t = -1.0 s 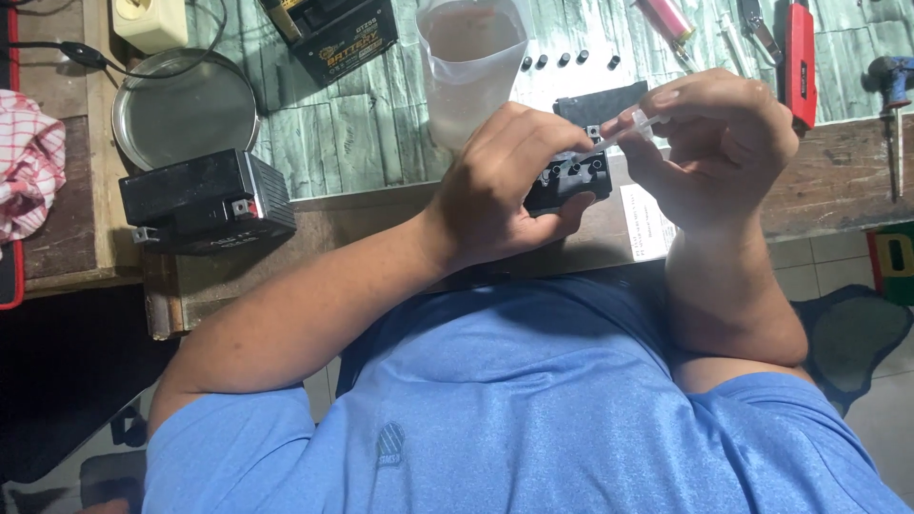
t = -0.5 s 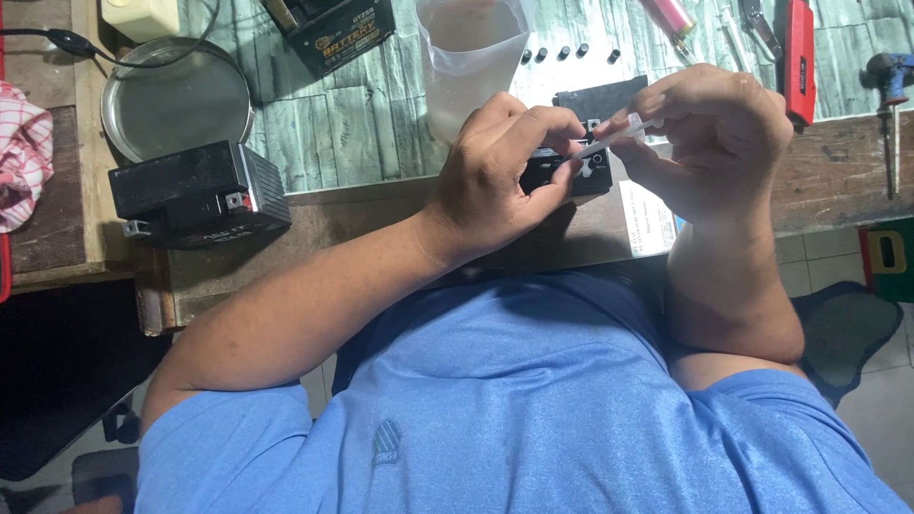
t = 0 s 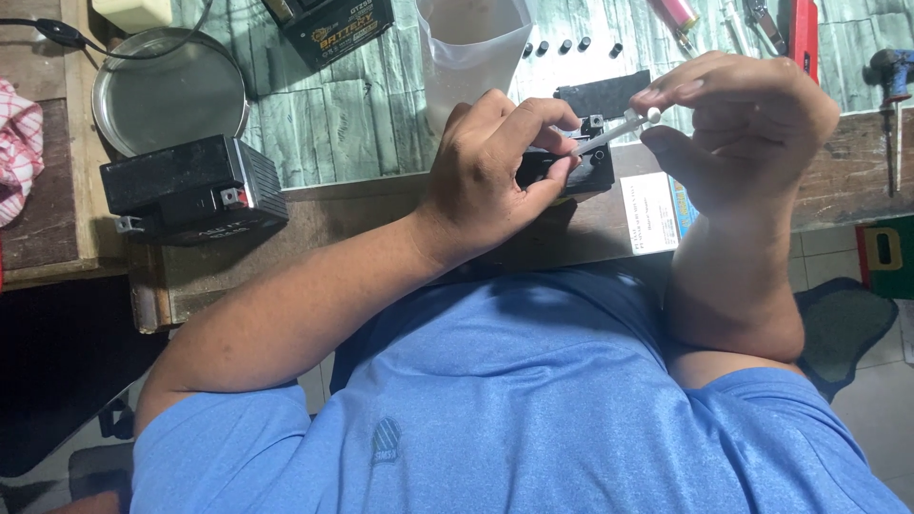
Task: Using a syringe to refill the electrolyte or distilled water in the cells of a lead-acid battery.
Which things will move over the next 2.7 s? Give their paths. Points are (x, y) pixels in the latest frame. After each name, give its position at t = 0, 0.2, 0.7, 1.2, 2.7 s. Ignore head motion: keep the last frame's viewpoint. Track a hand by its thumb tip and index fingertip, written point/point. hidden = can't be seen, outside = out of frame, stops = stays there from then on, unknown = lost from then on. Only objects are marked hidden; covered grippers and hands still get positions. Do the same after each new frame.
right hand: (636, 126)/(686, 97) (633, 120)/(689, 99) (679, 114)/(762, 95) (751, 70)/(822, 74) (753, 59)/(782, 75)

